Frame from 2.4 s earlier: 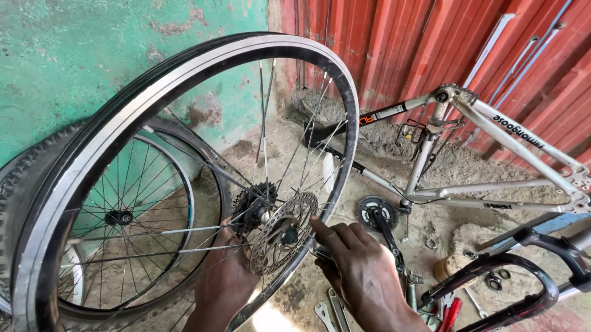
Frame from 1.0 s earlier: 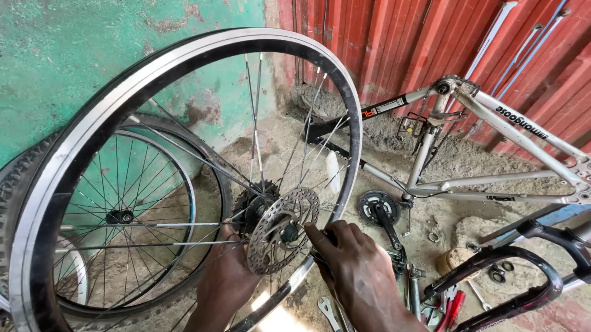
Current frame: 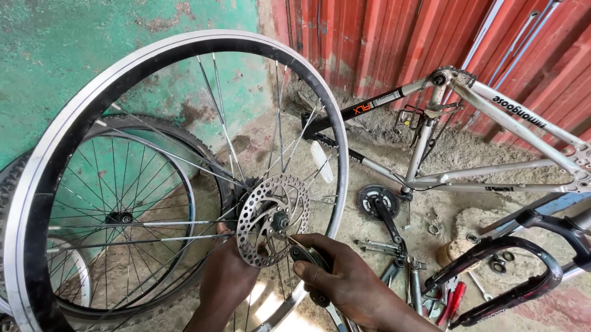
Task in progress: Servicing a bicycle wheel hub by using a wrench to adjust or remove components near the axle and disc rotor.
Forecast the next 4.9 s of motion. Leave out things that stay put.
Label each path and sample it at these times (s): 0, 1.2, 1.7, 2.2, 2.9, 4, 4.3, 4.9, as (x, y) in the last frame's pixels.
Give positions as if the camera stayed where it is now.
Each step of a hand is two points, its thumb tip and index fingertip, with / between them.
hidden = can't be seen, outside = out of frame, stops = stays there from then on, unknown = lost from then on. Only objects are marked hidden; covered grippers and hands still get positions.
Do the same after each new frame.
black and silver bicycle wheel with disc rotor: (242, 203) (249, 202) (256, 206) (259, 217) (259, 211) (274, 206) (275, 189) (242, 192)
folding hex key multi-tool: (309, 271) (307, 267) (309, 270) (311, 275) (316, 267) (329, 266) (344, 269) (310, 262)
left hand: (263, 248)/(254, 259) (258, 246)/(227, 229) (247, 258)/(220, 235) (249, 242)/(229, 251) (249, 248)/(233, 254) (285, 241)/(250, 228) (272, 249)/(239, 208) (267, 241)/(229, 220)
right hand: (296, 270)/(290, 244) (304, 274)/(298, 244) (298, 288)/(303, 250) (305, 288)/(313, 247) (311, 284)/(316, 237) (334, 269)/(326, 256) (338, 263)/(334, 237) (328, 262)/(299, 229)

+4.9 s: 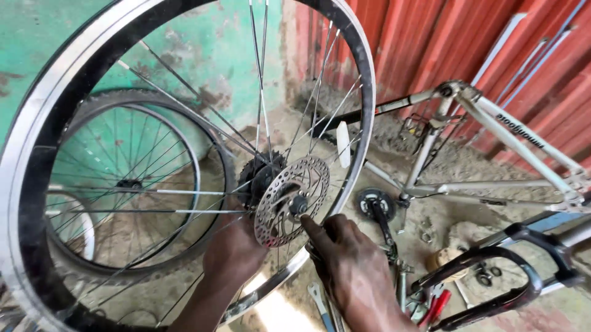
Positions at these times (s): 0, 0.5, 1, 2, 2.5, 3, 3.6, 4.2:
black and silver bicycle wheel with disc rotor: (254, 180) (241, 180) (262, 181) (262, 184) (262, 184) (264, 189) (255, 182) (261, 187)
folding hex key multi-tool: (315, 251) (332, 253) (335, 253) (334, 252) (331, 249) (334, 245) (335, 246) (337, 239)
left hand: (274, 229)/(238, 206) (258, 224)/(223, 204) (279, 244)/(281, 232) (282, 237)/(259, 237) (270, 230)/(251, 235) (258, 240)/(253, 244) (262, 225)/(221, 200) (276, 233)/(231, 209)
right hand: (332, 253)/(307, 218) (321, 249)/(315, 219) (327, 244)/(315, 216) (327, 242)/(320, 224) (310, 271)/(328, 210) (336, 249)/(328, 225) (328, 226)/(314, 217) (332, 244)/(328, 237)

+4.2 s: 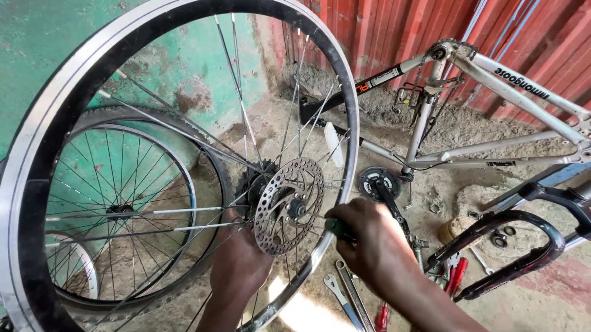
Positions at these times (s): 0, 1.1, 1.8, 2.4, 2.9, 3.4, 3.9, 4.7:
folding hex key multi-tool: (339, 230) (332, 234) (332, 238) (332, 236) (335, 232) (343, 246) (332, 227) (331, 243)
left hand: (276, 232)/(227, 213) (274, 231)/(269, 238) (263, 225)/(259, 219) (273, 240)/(236, 217) (271, 249)/(248, 238) (266, 229)/(236, 213) (271, 238)/(231, 215) (287, 231)/(250, 222)
right hand: (335, 236)/(329, 229) (321, 234)/(313, 207) (320, 235)/(314, 220) (318, 260)/(321, 191) (323, 246)/(321, 229) (337, 222)/(328, 215) (336, 235)/(328, 209) (337, 243)/(318, 210)

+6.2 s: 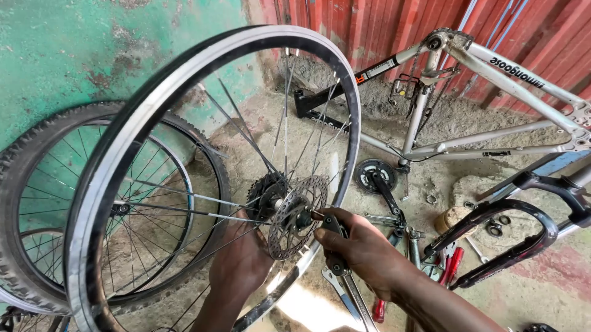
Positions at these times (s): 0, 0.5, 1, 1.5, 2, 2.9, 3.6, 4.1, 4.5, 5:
black and silver bicycle wheel with disc rotor: (263, 196) (268, 206) (273, 241) (290, 242) (296, 234) (294, 226) (299, 232) stops
folding hex key multi-tool: (333, 242) (318, 240) (334, 190) (329, 183) (349, 165) (329, 271) (333, 272) (334, 271) (333, 272) (337, 266)
left hand: (280, 222)/(251, 210) (261, 242)/(245, 223) (274, 247)/(270, 254) (285, 254)/(283, 266) (268, 196)/(250, 199) (259, 183)/(239, 182) (271, 186)/(248, 186) stops
right hand: (317, 234)/(312, 217) (308, 240)/(308, 228) (316, 192)/(326, 185) (316, 193)/(322, 178) (332, 169)/(339, 154) (324, 253)/(322, 256) (328, 257)/(325, 261) (328, 257)/(326, 261) (327, 259)/(323, 263) (328, 252)/(326, 259)

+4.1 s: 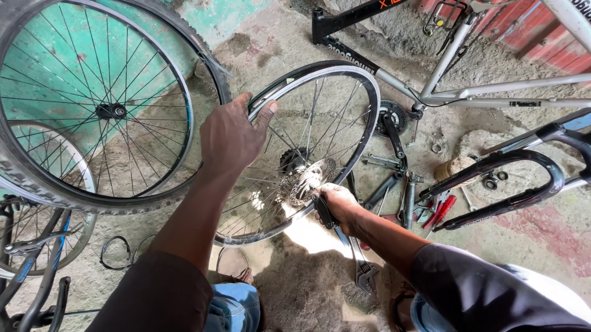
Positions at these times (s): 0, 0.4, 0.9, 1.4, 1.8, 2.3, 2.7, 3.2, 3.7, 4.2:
black and silver bicycle wheel with disc rotor: (297, 159) (298, 159) (296, 157) (291, 159) (290, 160) (286, 156) stops
folding hex key multi-tool: (324, 210) (323, 211) (329, 205) (329, 188) (333, 208) (331, 204) (329, 190) (336, 194) (327, 184) (332, 200)
right hand: (321, 196)/(317, 200) (319, 198)/(315, 201) (322, 190)/(318, 197) (319, 192)/(327, 187) (324, 197)/(321, 200) (323, 190)/(317, 192) (321, 196)/(325, 182) (336, 175)/(321, 184) (323, 197)/(328, 184) (327, 186)/(323, 187)

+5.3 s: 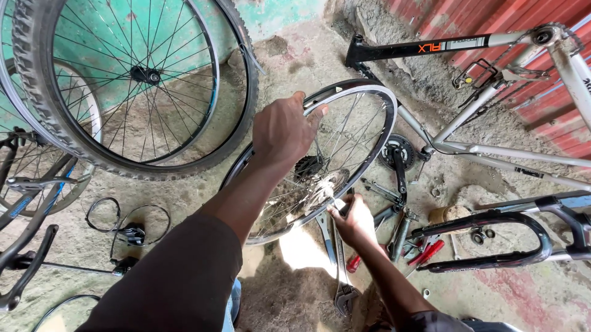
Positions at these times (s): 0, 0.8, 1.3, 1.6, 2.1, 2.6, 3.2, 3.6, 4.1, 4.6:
right hand: (328, 209)/(343, 203) (329, 209)/(345, 205) (339, 209)/(342, 206) (332, 218)/(345, 207) (334, 209)/(339, 213) (339, 215)/(348, 208) (337, 211)/(348, 202) (329, 215)/(341, 209) (331, 220)/(334, 201) (342, 199)/(340, 193)

